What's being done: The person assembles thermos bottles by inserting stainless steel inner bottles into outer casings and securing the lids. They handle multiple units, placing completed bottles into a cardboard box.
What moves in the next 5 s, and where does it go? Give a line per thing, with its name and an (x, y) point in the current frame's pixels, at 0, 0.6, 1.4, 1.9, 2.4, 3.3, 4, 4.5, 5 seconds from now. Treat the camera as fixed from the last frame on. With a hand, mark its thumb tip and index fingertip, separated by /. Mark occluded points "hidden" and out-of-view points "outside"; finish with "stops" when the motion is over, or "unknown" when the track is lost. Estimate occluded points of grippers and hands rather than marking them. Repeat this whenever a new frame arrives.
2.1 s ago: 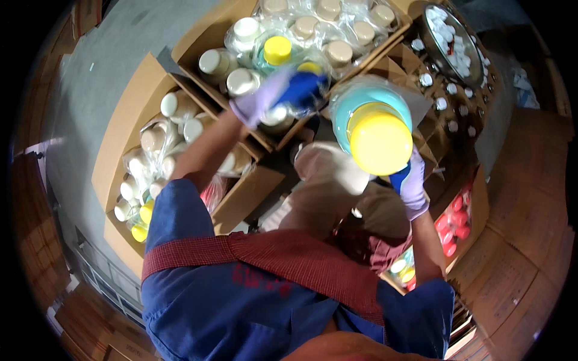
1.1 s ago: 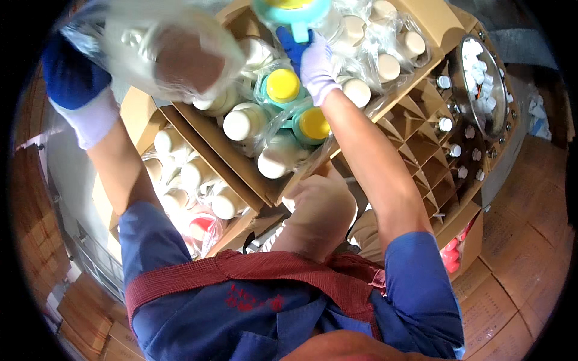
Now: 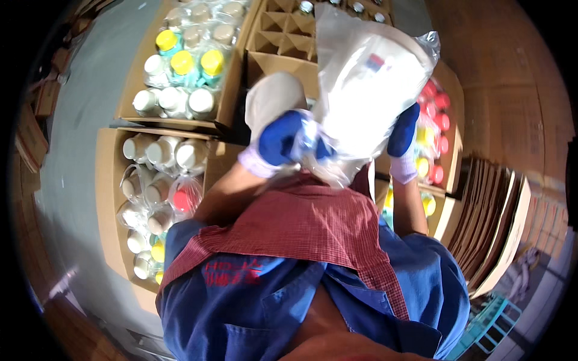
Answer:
white thermos casing: (370, 95) (317, 119) (300, 125) (312, 143) (295, 157) (303, 132) (303, 132) (299, 123) (296, 148)
clear plastic bag: (361, 63) (343, 72) (281, 140) hidden hidden hidden (279, 135) stops
beige thermos base with black center: hidden hidden (354, 75) (367, 65) (374, 38) (321, 18) (310, 22) (302, 24) (302, 24)
shiny silver inner bottle: hidden hidden (366, 27) (366, 27) (366, 27) (350, 38) (365, 6) (343, 60) (346, 90)
left hand: (304, 135)/(313, 142) (306, 114)/(300, 93) (299, 96)/(310, 75) (338, 90)/(359, 76) (359, 55)/(372, 29) (303, 8)/(312, 14) (358, 0)/(366, 2) (342, 51)/(337, 23) (332, 84)/(348, 70)
right hand: (403, 107)/(401, 93) (380, 90)/(384, 81) (354, 78)/(351, 69) (381, 63)/(378, 46) (372, 61)/(361, 43) (351, 36)/(352, 31) (398, 57)/(418, 26) (377, 65)/(372, 48) (361, 84)/(350, 67)

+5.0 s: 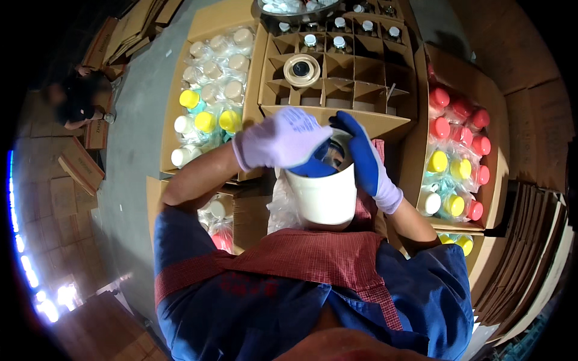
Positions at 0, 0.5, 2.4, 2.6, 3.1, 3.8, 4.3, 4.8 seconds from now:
beige thermos base with black center: (302, 69) (302, 69) (219, 126) (250, 110) (271, 95) (263, 76) (280, 49) (331, 147)
shiny silver inner bottle: (331, 155) (329, 139) (329, 139) (328, 143) (328, 148) (328, 148) (328, 148) hidden
left hand: (312, 154)/(329, 132) (298, 65)/(318, 66) (212, 110)/(239, 70) (236, 105)/(244, 77) (248, 75)/(273, 54) (254, 69)/(259, 50) (290, 69)/(281, 38) (324, 160)/(339, 127)
right hand: (350, 141)/(341, 119) (348, 118)/(339, 102) (331, 131)/(317, 111) (325, 152)/(318, 137) (304, 107)/(279, 74) (297, 83)/(309, 46) (306, 71)/(317, 37) (360, 104)/(335, 107)

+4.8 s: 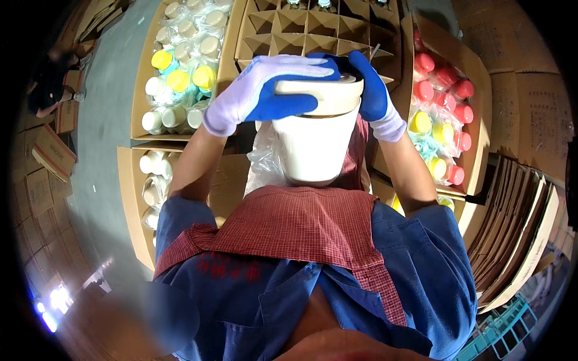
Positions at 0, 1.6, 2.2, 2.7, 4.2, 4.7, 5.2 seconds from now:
white thermos casing: (315, 143) (316, 142) (309, 145) (312, 148) (324, 190) (303, 165) (292, 151)
clear plastic bag: (265, 161) (265, 161) (265, 161) (265, 161) (265, 161) (233, 58) (284, 86)
beige thermos base with black center: (320, 90) (321, 85) (308, 86) (329, 81) (374, 178) (309, 123) (305, 109)
left hand: (312, 104)/(329, 69) (279, 92)/(299, 71) (269, 82)/(276, 56) (312, 93)/(325, 74) (264, 136)/(253, 112) (308, 75)/(312, 52) (273, 174)/(261, 144)
right hand: (349, 52)/(321, 54) (375, 57)/(345, 46) (347, 75)/(337, 64) (351, 45)/(321, 56) (382, 161)/(396, 161) (388, 42)/(336, 35) (351, 177)/(343, 163)

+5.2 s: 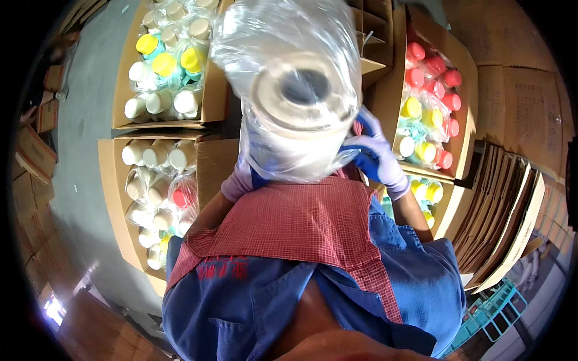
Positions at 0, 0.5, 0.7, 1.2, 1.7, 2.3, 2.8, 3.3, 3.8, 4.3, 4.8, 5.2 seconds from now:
white thermos casing: (296, 126) (297, 126) (299, 127) (364, 131) (389, 240) (397, 228) hidden hidden hidden hidden hidden hidden
clear plastic bag: (284, 63) (287, 59) (295, 66) (364, 95) (388, 234) (395, 225) hidden hidden hidden hidden hidden hidden
beige thermos base with black center: (303, 88) (255, 77) (264, 63) (416, 79) hidden hidden hidden hidden hidden hidden hidden hidden
teal thermos casing with yellow cap: hidden (405, 219) (405, 219) (405, 219) (405, 219) (398, 217) (432, 211) (341, 190) (318, 142) (358, 132) (366, 79) (363, 60)
clear plastic bag: hidden hidden hidden (402, 224) (402, 224) (399, 211) (424, 193) outside (258, 126) stops
yellow thermos base with black center: hidden hidden hidden hidden hidden hidden (419, 163) (354, 144) (320, 85) (339, 90) (353, 71) (349, 61)
left hand: (269, 155)/(256, 124) (262, 142)/(248, 114) (248, 122)/(245, 96) (324, 126)/(334, 104) (384, 210)/(382, 212) (386, 199)/(386, 197) (399, 205)/(430, 167) outside (255, 112)/(260, 93) (349, 112)/(358, 63) (338, 49)/(346, 18) (328, 23)/(327, 6)
right hand: (352, 156)/(346, 140) (308, 146)/(314, 114) (303, 145)/(315, 118) (353, 199)/(381, 179) (373, 250)/(375, 250) (392, 199)/(393, 197) (452, 239)/(455, 229) (394, 135)/(379, 116) (362, 66)/(334, 73) (383, 72)/(377, 54) (383, 52)/(372, 36) (382, 40)/(375, 24)

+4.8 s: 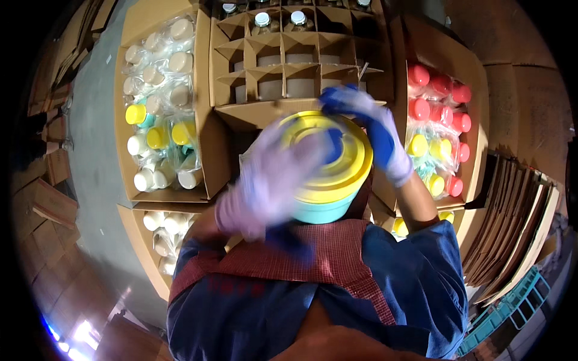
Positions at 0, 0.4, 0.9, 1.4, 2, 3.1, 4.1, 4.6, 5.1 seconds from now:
teal thermos casing with yellow cap: (321, 206) (321, 169) (322, 99) (322, 99) (311, 228) (320, 200) stops
yellow thermos base with black center: (323, 153) (321, 133) (348, 63) (324, 75) hidden (319, 74) (347, 193) (395, 205) (275, 207)
shiny silver inner bottle: (263, 23) (263, 23) (263, 23) (268, 25) (308, 176) (315, 197) (314, 214) (313, 226) (313, 226)
left hand: (289, 172)/(293, 120) (281, 113)/(281, 76) (310, 38)/(321, 10) (268, 30)/(262, 11) (294, 183)/(295, 96) (276, 197)/(308, 160) (324, 249)/(354, 253) (307, 223)/(350, 232) (236, 169)/(232, 136)
right hand: (348, 143)/(336, 116) (351, 114)/(341, 92) (375, 28)/(343, 28) (352, 60)/(349, 60) (335, 217)/(370, 159) (319, 75)/(319, 58) (385, 134)/(369, 120) (406, 154)/(380, 130) (389, 143)/(343, 139)

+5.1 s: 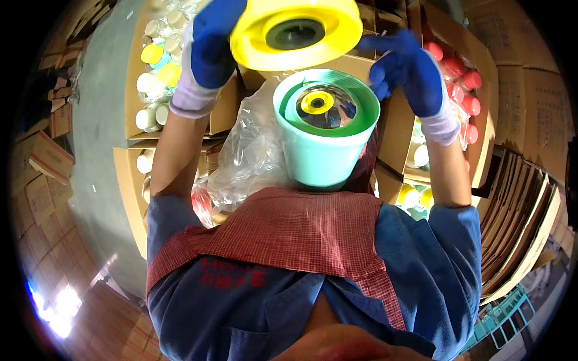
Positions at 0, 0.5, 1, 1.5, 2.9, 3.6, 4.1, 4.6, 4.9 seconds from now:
teal thermos casing with yellow cap: (325, 144) (327, 163) (324, 157) (324, 157) (320, 174) (314, 162) (310, 154) (299, 176) (301, 168)
yellow thermos base with black center: (296, 32) (356, 99) (326, 90) (326, 90) (321, 105) (310, 85) (318, 99) (325, 101) (272, 68)
left hand: (259, 24)/outside (327, 120)/(356, 90) (269, 87)/(274, 39) (270, 85)/(270, 42) (275, 105)/(310, 81) (309, 166)/(328, 139) (312, 133)/(309, 89) (322, 136)/(346, 116) (333, 126)/(349, 97)
right hand: (404, 35)/(360, 43) (367, 71)/(349, 53) (421, 60)/(391, 40) (402, 65)/(377, 50) (371, 86)/(349, 66) (363, 48)/(318, 57) (346, 36)/(300, 47) (356, 59)/(318, 59) (374, 57)/(330, 64)

